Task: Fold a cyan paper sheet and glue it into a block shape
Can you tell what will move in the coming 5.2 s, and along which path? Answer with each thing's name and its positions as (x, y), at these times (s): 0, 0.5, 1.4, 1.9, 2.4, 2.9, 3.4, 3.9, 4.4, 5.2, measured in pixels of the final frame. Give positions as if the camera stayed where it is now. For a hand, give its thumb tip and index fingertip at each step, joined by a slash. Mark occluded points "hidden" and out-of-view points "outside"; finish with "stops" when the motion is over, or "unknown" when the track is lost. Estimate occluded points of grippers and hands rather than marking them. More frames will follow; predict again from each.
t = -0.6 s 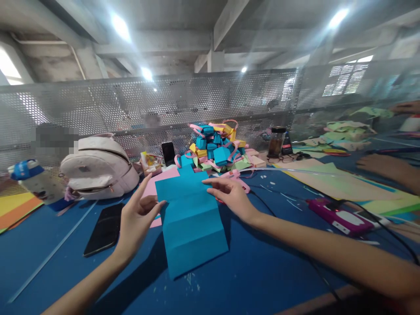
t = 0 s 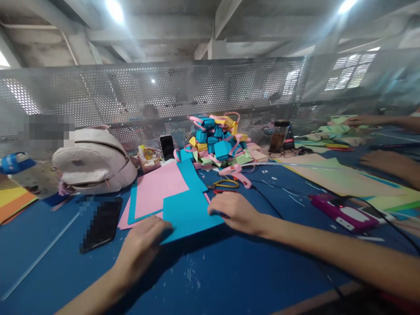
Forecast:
left hand: (161, 232)/(173, 230) (172, 240)/(177, 242) (170, 230)/(175, 219) (175, 241)/(189, 232) (186, 263)/(191, 235) (181, 253)/(184, 232) (164, 259)/(178, 236) (158, 249)/(171, 244) (158, 250)/(167, 251) (170, 227)/(177, 217)
right hand: (218, 210)/(210, 216) (210, 236)/(212, 232) (202, 224)/(207, 222) (202, 226)/(204, 220) (203, 223)/(197, 215) (202, 219)/(192, 222) (203, 222)/(192, 224) (196, 231)/(179, 236) (204, 238)/(188, 237) (225, 221)/(215, 229)

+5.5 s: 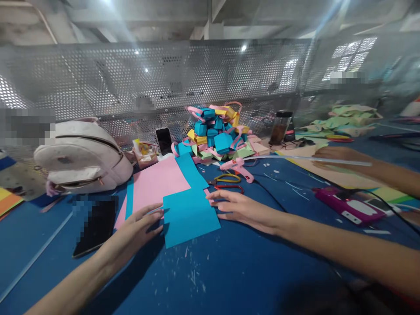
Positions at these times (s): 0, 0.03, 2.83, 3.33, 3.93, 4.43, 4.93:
creased cyan paper sheet: (189, 216) (189, 216) (185, 213) (186, 214) (184, 218) (187, 223) (190, 229)
left hand: (160, 209)/(166, 203) (160, 209)/(166, 203) (174, 223)/(174, 202) (174, 223)/(174, 203) (172, 220)/(173, 203) (172, 218)/(172, 204) (179, 225)/(175, 201)

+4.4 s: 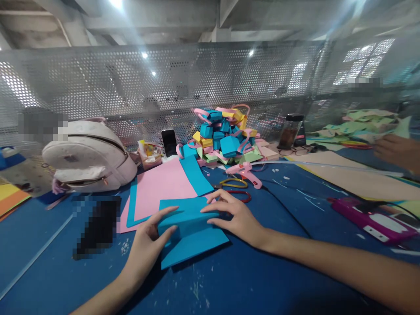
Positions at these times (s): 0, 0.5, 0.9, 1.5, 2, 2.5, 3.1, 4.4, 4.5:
creased cyan paper sheet: (191, 229) (193, 237) (188, 222) (193, 223) (190, 224) (196, 229) (195, 239) (194, 228) (195, 228)
left hand: (175, 223)/(176, 207) (183, 231)/(178, 205) (171, 217)/(170, 206) (172, 219)/(172, 213) (169, 219)/(172, 218) (159, 206)/(163, 207) (194, 214)/(196, 225) (162, 228)/(166, 230) (162, 227)/(166, 229)
right hand: (208, 220)/(202, 213) (204, 231)/(196, 215) (210, 207)/(217, 199) (210, 207)/(207, 201) (210, 207)/(208, 209) (214, 199)/(215, 202) (200, 210)/(199, 210) (216, 193)/(219, 197) (218, 193)/(220, 197)

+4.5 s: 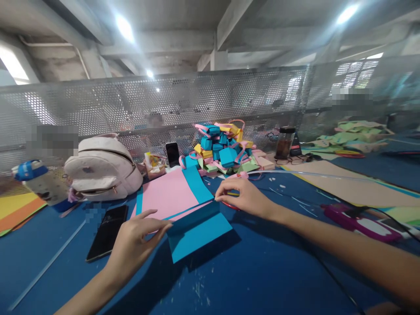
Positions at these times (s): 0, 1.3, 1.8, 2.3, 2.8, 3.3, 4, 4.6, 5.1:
creased cyan paper sheet: (198, 227) (191, 207) (190, 204) (190, 206) (190, 206) (194, 217) (190, 202) (191, 197) (193, 204)
left hand: (170, 225)/(173, 228) (169, 210)/(165, 189) (171, 205)/(164, 189) (180, 198)/(178, 190) (182, 202)/(177, 208) (185, 206)/(179, 209) (170, 195)/(171, 186) (171, 197)/(170, 194) (173, 196)/(172, 196)
right hand: (217, 197)/(219, 201) (212, 203)/(219, 205) (207, 201)/(205, 194) (202, 195)/(202, 190) (203, 200)/(203, 199) (204, 202)/(205, 203) (210, 188)/(206, 186) (210, 189)/(205, 183) (209, 189)/(207, 187)

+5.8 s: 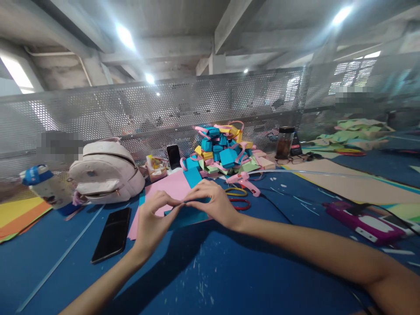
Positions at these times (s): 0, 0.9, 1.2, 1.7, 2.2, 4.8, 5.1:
creased cyan paper sheet: (189, 214) (183, 212) (191, 216) (197, 232) (198, 236) (216, 257) (212, 255)
left hand: (182, 203)/(182, 207) (170, 191)/(167, 192) (168, 188)/(169, 187) (177, 209)/(179, 206) (182, 209)/(186, 209) (175, 289)/(197, 281) (184, 270)/(203, 255)
right hand: (185, 204)/(182, 203) (211, 196)/(212, 199) (214, 195)/(221, 198) (215, 201)/(215, 203) (234, 269)/(198, 217) (211, 233)/(222, 235) (205, 225)/(201, 218)

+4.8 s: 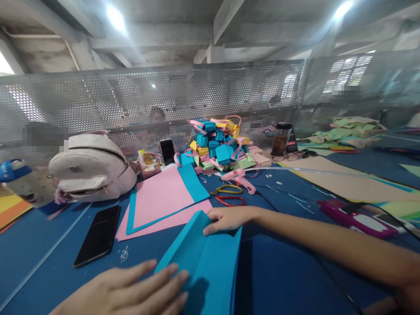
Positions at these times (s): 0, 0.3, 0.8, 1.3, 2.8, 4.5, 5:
creased cyan paper sheet: (207, 262) (202, 261) (190, 236) (194, 248) (188, 233) (188, 234) (188, 240)
left hand: (159, 305)/(185, 293) (172, 280)/(193, 262) (178, 262)/(192, 244) (171, 281)/(191, 263) (169, 243)/(168, 258) (170, 260)/(189, 256) unknown
right hand: (202, 236)/(215, 237) (197, 228)/(193, 219) (206, 271)/(200, 257) (225, 263)/(225, 264) (204, 242)/(215, 245) (211, 247)/(212, 250) (212, 248)/(213, 251)

